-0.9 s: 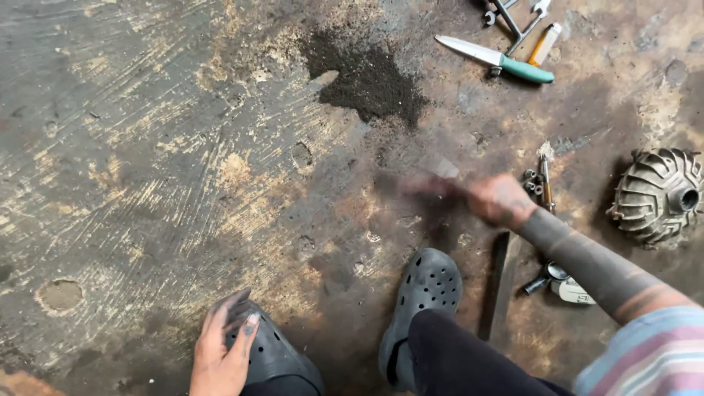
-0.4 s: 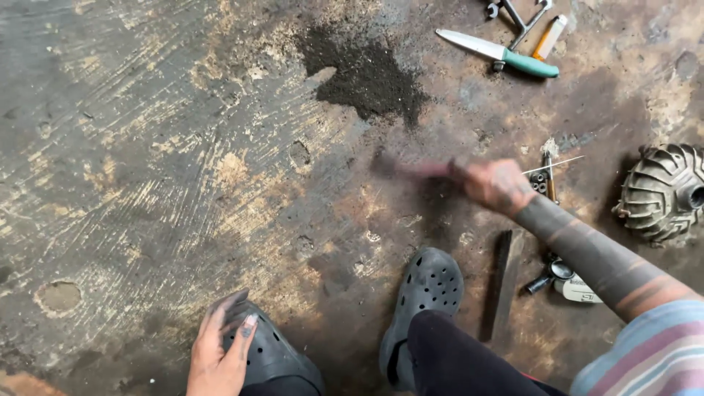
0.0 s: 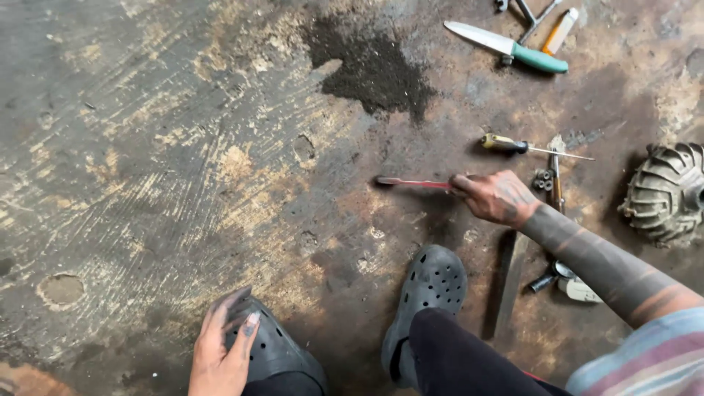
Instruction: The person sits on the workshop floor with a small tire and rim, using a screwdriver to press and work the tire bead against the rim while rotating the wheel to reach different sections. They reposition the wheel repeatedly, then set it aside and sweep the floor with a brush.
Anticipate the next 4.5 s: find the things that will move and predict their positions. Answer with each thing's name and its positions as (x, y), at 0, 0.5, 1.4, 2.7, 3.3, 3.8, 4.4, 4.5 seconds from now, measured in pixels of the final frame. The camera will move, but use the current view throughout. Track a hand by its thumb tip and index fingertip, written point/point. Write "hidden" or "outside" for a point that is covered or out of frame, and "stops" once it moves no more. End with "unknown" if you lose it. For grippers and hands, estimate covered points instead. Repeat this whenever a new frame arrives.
red toothbrush: (427, 184) (430, 193) (428, 118) (462, 164) (459, 136) (414, 237) (345, 203) (366, 155)
left hand: (255, 319)/(248, 291) (252, 321)/(245, 293) (258, 326)/(251, 296) (254, 326)/(249, 298) (268, 329)/(262, 300) stops
right hand: (462, 175)/(468, 179) (468, 174)/(475, 177) (448, 148)/(450, 149) (499, 166)/(505, 169) (483, 158)/(490, 164) (444, 215)/(460, 211) (379, 195)/(394, 197) (389, 174)/(403, 181)

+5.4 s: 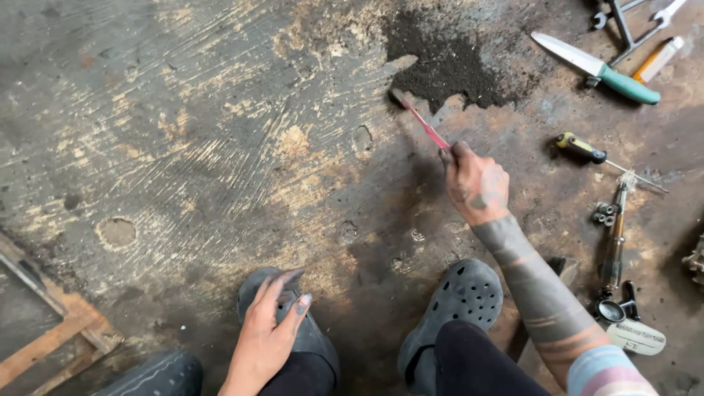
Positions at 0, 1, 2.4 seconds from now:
red toothbrush: (425, 125) (412, 167) (400, 172)
right hand: (441, 158)/(444, 168) (433, 190)/(440, 195) (425, 191)/(431, 200)

